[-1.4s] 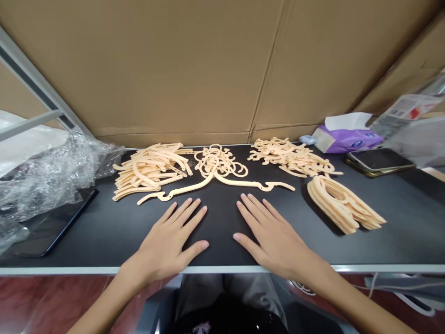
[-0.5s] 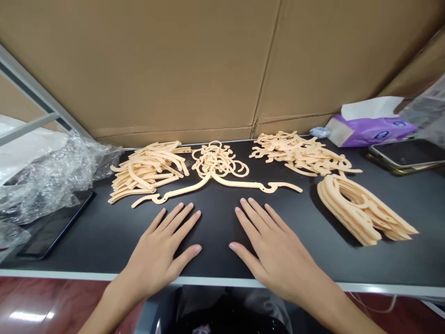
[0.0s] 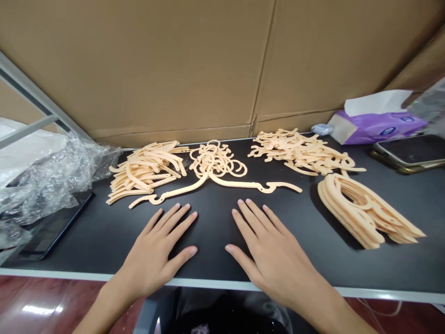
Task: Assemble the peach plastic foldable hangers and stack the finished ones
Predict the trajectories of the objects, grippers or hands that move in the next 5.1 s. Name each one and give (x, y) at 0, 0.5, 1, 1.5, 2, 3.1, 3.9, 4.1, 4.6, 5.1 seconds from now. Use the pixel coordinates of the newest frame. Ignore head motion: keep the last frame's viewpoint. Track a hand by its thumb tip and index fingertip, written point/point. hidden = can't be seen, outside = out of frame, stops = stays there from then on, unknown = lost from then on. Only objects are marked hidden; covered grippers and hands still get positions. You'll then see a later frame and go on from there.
peach foldable hanger: (211, 177) (211, 177) (201, 165) (195, 159) (209, 172) (217, 167) (218, 164) (215, 165) (212, 173) (211, 173)
left hand: (192, 248)/(197, 215) (198, 189)/(196, 179) (181, 176)/(183, 172) (173, 171)/(175, 170) (187, 184)/(190, 178) unknown
right hand: (230, 245)/(232, 212) (230, 246)/(232, 213) (233, 243)/(234, 213) (262, 160)/(252, 156) (226, 193)/(218, 188) (239, 183)/(234, 180) (236, 184)/(231, 180) (233, 188)/(227, 184) (232, 191)/(227, 186) (232, 197)/(223, 184)

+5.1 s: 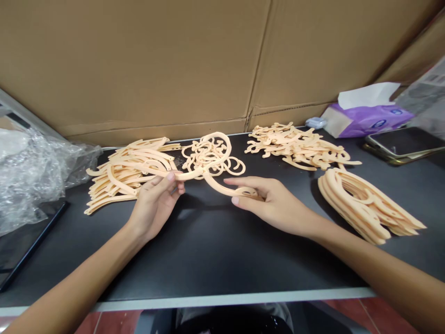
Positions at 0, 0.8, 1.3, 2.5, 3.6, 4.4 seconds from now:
peach foldable hanger: (207, 173) (214, 183) (216, 194) (215, 216) (217, 214) (217, 204)
left hand: (178, 174)/(177, 177) (184, 180)/(185, 186) (196, 190)/(197, 196) (209, 208)/(203, 220) (204, 229)/(213, 191) (198, 208)/(201, 205)
right hand: (234, 200)/(223, 185) (253, 163)/(256, 170) (244, 173)/(244, 180) (225, 209)/(222, 195) (233, 197)/(226, 196) (242, 196)/(234, 199)

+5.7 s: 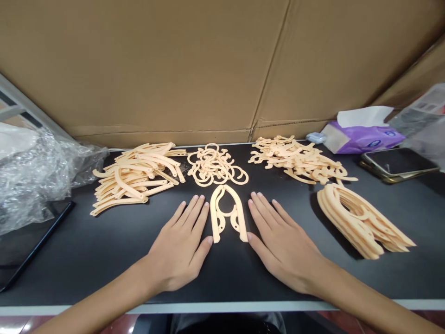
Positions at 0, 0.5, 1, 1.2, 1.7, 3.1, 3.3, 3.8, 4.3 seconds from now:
peach foldable hanger: (227, 213) (227, 213) (243, 221) (245, 220) (246, 216) (366, 217) (366, 219) (365, 219) (369, 221)
left hand: (210, 238)/(210, 206) (209, 239)/(211, 207) (208, 240)/(221, 214) stops
right hand: (249, 233)/(246, 203) (249, 233)/(246, 203) (245, 237)/(249, 203) (242, 242)/(250, 201) (250, 235)/(251, 209) (352, 224)/(383, 202) (354, 228)/(391, 206) (346, 236)/(399, 205) (345, 233)/(394, 194)

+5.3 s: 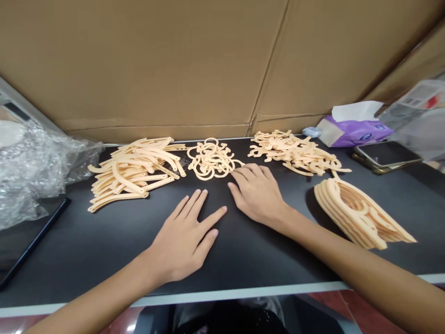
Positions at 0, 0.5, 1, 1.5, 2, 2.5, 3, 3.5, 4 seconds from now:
peach hanger hook: hidden (239, 168) (246, 173) (211, 203) (199, 172) (193, 171) (184, 166) (189, 191) (196, 200)
peach curved hanger arm: hidden (153, 184) (208, 212) (228, 213) (217, 215) (217, 201) (229, 187) (235, 182) (238, 181)
left hand: (212, 232)/(225, 210) (165, 184)/(161, 179) (205, 214)/(213, 211) (205, 206)/(208, 200) (192, 187)/(192, 185) (189, 182)/(191, 182) (189, 183)/(188, 182) (203, 205)/(199, 204) (204, 206)/(204, 205)
right hand: (232, 182)/(230, 176) (251, 173)/(239, 166) (257, 172)/(239, 162) (242, 199)/(221, 198) (226, 204)/(223, 200) (221, 203)/(221, 204) (234, 182)/(226, 183) (236, 172)/(228, 172) (237, 177)/(229, 171)

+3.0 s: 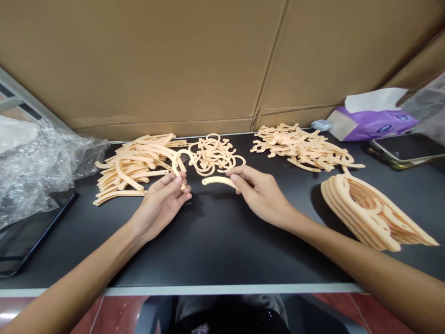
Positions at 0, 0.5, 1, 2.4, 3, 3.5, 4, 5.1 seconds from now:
peach hanger hook: (181, 161) (187, 186) (194, 195) (194, 193) (199, 189) (192, 208) (194, 208) (198, 200)
peach curved hanger arm: (228, 183) (233, 177) (237, 176) (231, 185) (231, 184) (233, 186) (234, 187) (232, 190)
left hand: (186, 178)/(186, 178) (201, 201)/(197, 200) (202, 201)/(203, 200) (203, 203)/(204, 202) (206, 201)/(209, 204) (199, 208)/(206, 206) (202, 209)/(209, 209) (203, 206)/(208, 207)
right hand: (233, 177)/(225, 178) (234, 167)/(227, 168) (236, 172)/(228, 166) (223, 193)/(222, 192) (225, 193)/(225, 190) (225, 192)/(223, 194) (224, 194)/(220, 194) (220, 200)/(217, 203)

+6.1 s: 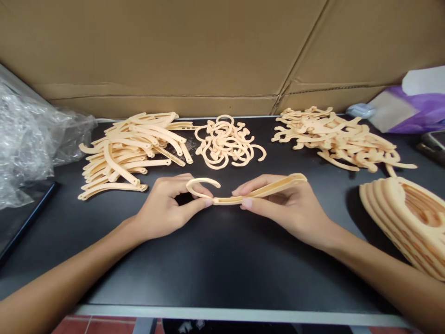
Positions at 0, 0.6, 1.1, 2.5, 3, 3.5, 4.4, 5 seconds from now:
peach hanger hook: (200, 186) (196, 178) (195, 174) (207, 167) (207, 164) (213, 153) (249, 137) (251, 156)
peach curved hanger arm: (259, 192) (242, 196) (241, 195) (241, 194) (241, 192) (240, 187) (252, 183) (259, 186)
peach curved hanger arm: (115, 167) (115, 167) (115, 167) hidden (112, 156) (146, 136) (201, 192) (206, 198)
right hand: (241, 201)/(242, 200) (247, 202)/(241, 201) (242, 199)/(237, 195) (245, 196)/(237, 193) (245, 194)/(236, 192) (247, 191)/(237, 187) (249, 185)/(244, 181) (249, 186)/(242, 182)

